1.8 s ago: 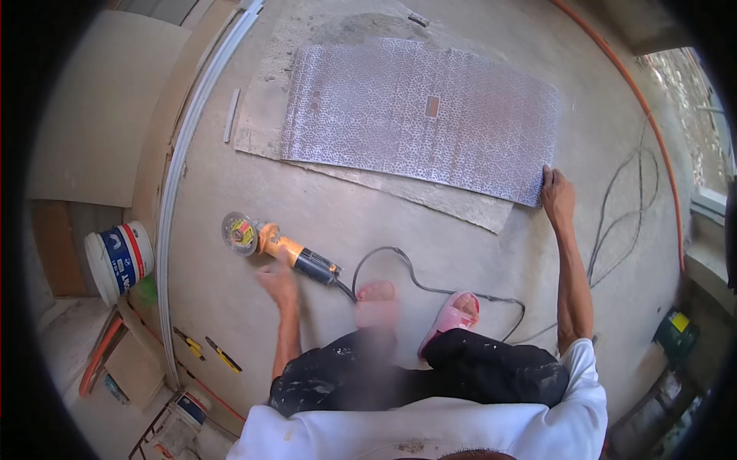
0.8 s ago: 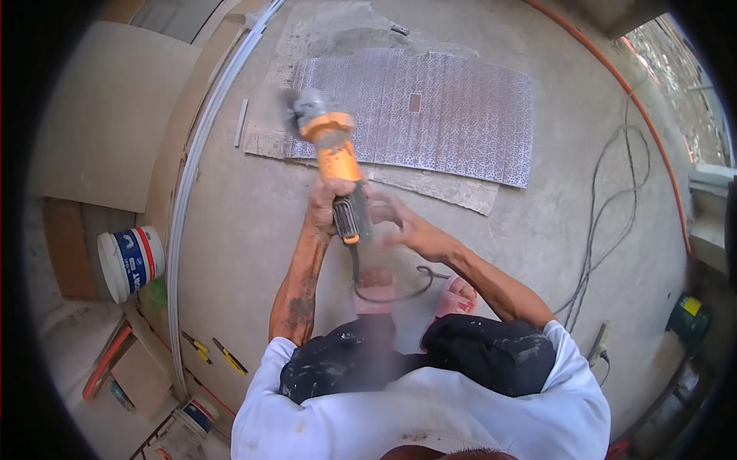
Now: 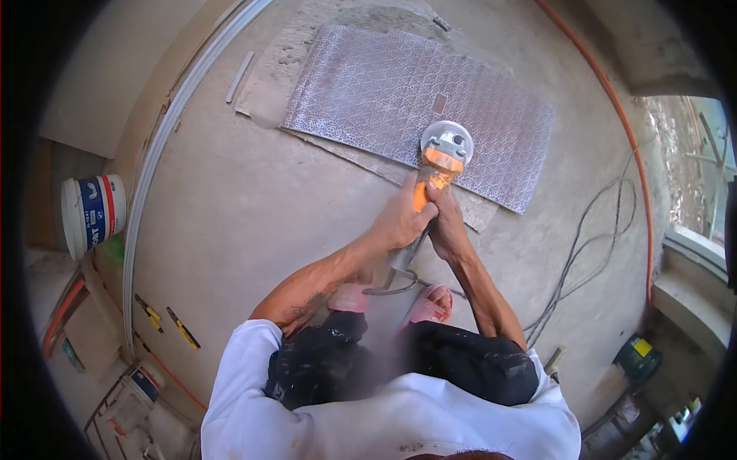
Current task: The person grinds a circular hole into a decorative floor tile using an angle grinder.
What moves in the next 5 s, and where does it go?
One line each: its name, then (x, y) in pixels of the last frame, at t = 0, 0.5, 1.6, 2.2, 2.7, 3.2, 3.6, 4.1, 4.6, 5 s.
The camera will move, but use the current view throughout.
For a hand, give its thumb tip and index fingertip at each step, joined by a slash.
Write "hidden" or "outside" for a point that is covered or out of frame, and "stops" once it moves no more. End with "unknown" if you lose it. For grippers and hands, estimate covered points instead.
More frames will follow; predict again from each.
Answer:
orange angle grinder: (433, 181) (427, 168) (421, 165) (421, 158) (414, 163) (393, 167) (426, 161) (488, 181) (464, 163) (476, 169)
left hand: (434, 204)/(421, 177) (427, 188)/(415, 163) (420, 181)/(408, 165) (419, 179)/(410, 155) (411, 183)/(402, 162) (397, 189)/(396, 172) (436, 181)/(436, 136) (485, 199)/(468, 173) (474, 176)/(450, 165) (485, 182)/(455, 167)
right hand: (434, 184)/(427, 172) (431, 167)/(420, 164) (422, 163)/(411, 159) (422, 156)/(407, 154) (416, 162)/(400, 159) (398, 166)/(386, 162) (425, 156)/(426, 152) (487, 178)/(476, 167) (467, 161)/(455, 160) (478, 165)/(465, 158)

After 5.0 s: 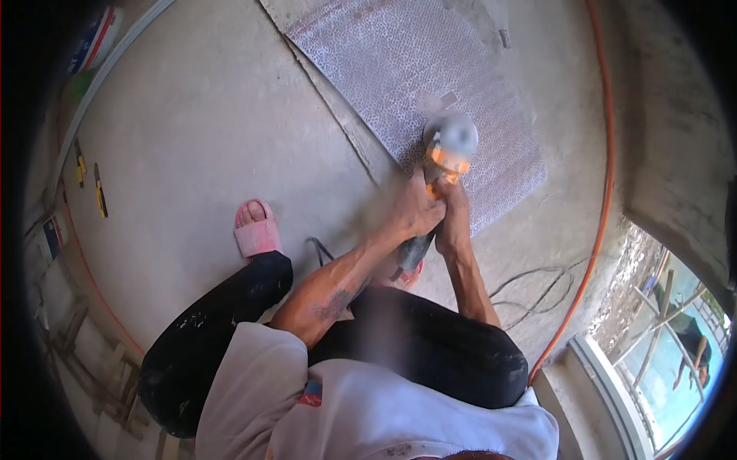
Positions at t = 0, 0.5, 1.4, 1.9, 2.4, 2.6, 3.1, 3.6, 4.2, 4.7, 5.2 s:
orange angle grinder: (440, 182) (438, 185) (297, 152) (400, 197) (425, 211) (425, 210) (408, 176) (403, 163) (396, 148) stops
patterned floor tile: (425, 99) (425, 99) (414, 111) (409, 102) stops
left hand: (441, 198)/(422, 168) (442, 201)/(422, 170) (316, 161)/(302, 142) (399, 216)/(388, 187) (432, 220)/(418, 199) (430, 217)/(419, 199) (412, 177)/(401, 171) (407, 165)/(391, 166) (403, 161)/(394, 157) (400, 154)/(383, 157) (396, 157)/(393, 155)
right hand: (445, 181)/(437, 166) (445, 188)/(433, 174) (461, 211)/(472, 224) (414, 195)/(389, 194) (439, 218)/(413, 206) (438, 211)/(414, 203) (424, 169)/(398, 170) (419, 155)/(394, 157) (413, 147)/(389, 152) (415, 143)/(388, 146) (413, 149)/(387, 153)

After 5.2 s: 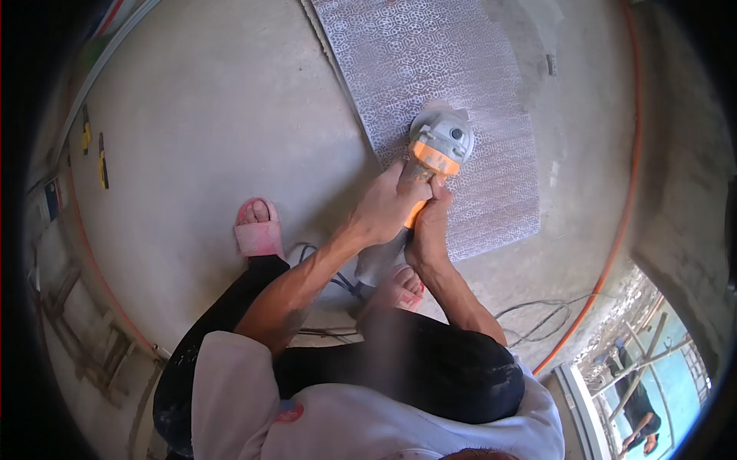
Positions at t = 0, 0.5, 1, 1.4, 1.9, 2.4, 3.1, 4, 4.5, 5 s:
orange angle grinder: (420, 176) (417, 189) (434, 208) (436, 194) (439, 191) (439, 187) (446, 183) (455, 223) (432, 205) (420, 194)
left hand: (423, 188)/(418, 181) (415, 196)/(419, 193) (430, 228)/(439, 221) (438, 222)/(442, 205) (440, 212)/(438, 194) (443, 197)/(443, 188) (452, 188)/(441, 172) (451, 258)/(436, 201) (428, 236)/(413, 184) (412, 223)/(398, 175)
right hand: (441, 180)/(411, 175) (439, 187)/(407, 179) (456, 208)/(424, 199) (459, 191)/(423, 186) (461, 185)/(426, 181) (460, 182)/(429, 180) (461, 174)/(432, 173) (469, 225)/(433, 211) (435, 209)/(410, 203) (425, 197)/(395, 192)

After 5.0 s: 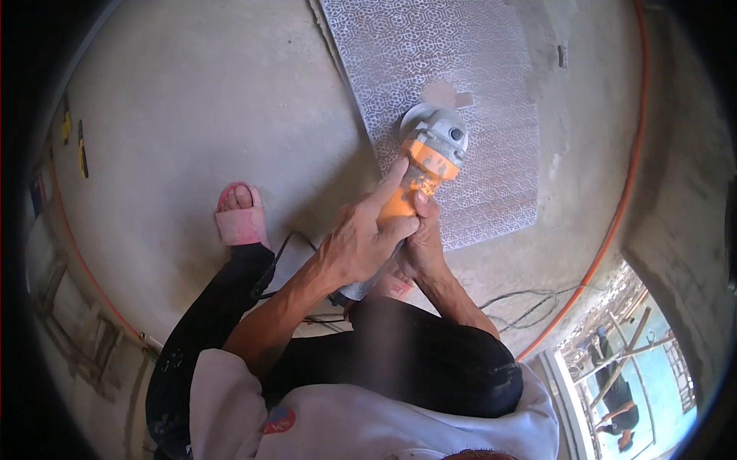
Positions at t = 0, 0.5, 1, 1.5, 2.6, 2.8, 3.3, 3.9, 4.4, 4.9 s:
orange angle grinder: (419, 184) (416, 185) (416, 183) (417, 168) (428, 185) (435, 203) (433, 194) (425, 190) stops
left hand: (411, 217)/(396, 161) (409, 217)/(389, 160) (411, 220)/(392, 161) (414, 206)/(393, 147) (424, 221)/(422, 185) (429, 237)/(421, 192) (430, 228)/(423, 184) (423, 225)/(404, 174) (422, 224)/(415, 182) (425, 221)/(411, 175)
right hand: (425, 188)/(391, 179) (424, 185)/(391, 177) (427, 184)/(391, 177) (425, 176)/(392, 169) (435, 186)/(404, 180) (443, 204)/(411, 197) (441, 199)/(410, 191) (434, 191)/(402, 185) (436, 191)/(405, 184) (437, 187)/(407, 179)

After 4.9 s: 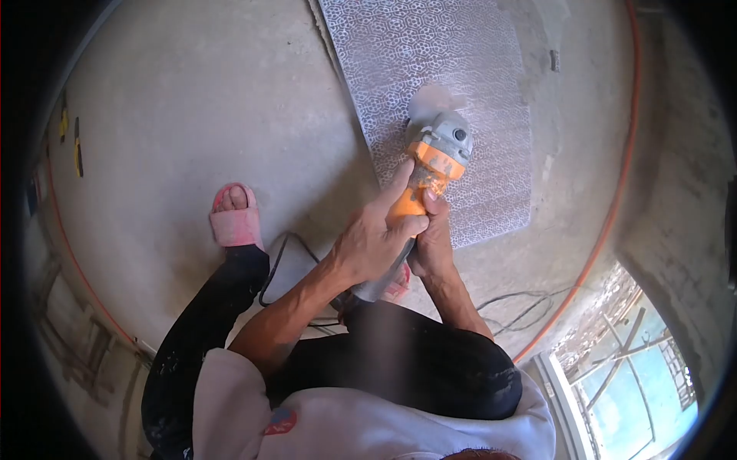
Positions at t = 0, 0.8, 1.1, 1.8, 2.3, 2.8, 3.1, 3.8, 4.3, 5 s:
orange angle grinder: (425, 184) (438, 193) (436, 188) (434, 185) (430, 180) (432, 163) (438, 169) (451, 192) (447, 181) (444, 176)
left hand: (421, 217)/(407, 174) (437, 231)/(420, 183) (432, 220)/(439, 193) (431, 215)/(429, 182) (426, 211)/(433, 190) (435, 206)/(413, 156) (442, 204)/(415, 152) (453, 223)/(425, 167) (446, 210)/(425, 158) (443, 200)/(418, 151)
right hand: (433, 185)/(403, 178) (447, 198)/(418, 193) (445, 193)/(417, 190) (440, 186)/(414, 180) (439, 180)/(411, 181) (443, 168)/(413, 163) (448, 174)/(421, 169) (458, 189)/(436, 179) (455, 182)/(430, 175) (453, 177)/(426, 168)

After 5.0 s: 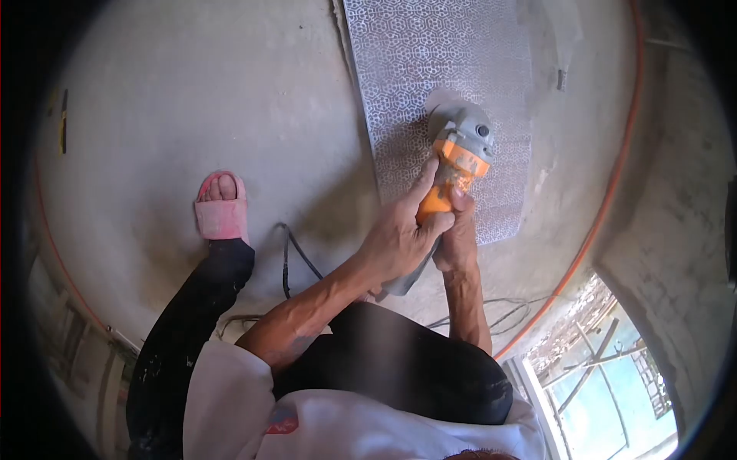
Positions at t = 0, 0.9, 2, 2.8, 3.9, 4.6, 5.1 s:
orange angle grinder: (450, 183) (442, 182) (418, 237) (396, 182) (422, 183) (424, 177) (423, 175)
left hand: (450, 208)/(425, 154) (442, 214)/(419, 159) (409, 268)/(413, 211) (399, 196)/(394, 156) (428, 193)/(413, 170) (433, 187)/(415, 166) (427, 183)/(414, 165)
right hand: (459, 184)/(429, 172) (454, 185)/(420, 177) (411, 250)/(398, 214) (413, 187)/(397, 161) (437, 177)/(408, 167) (439, 169)/(411, 159) (439, 165)/(411, 155)

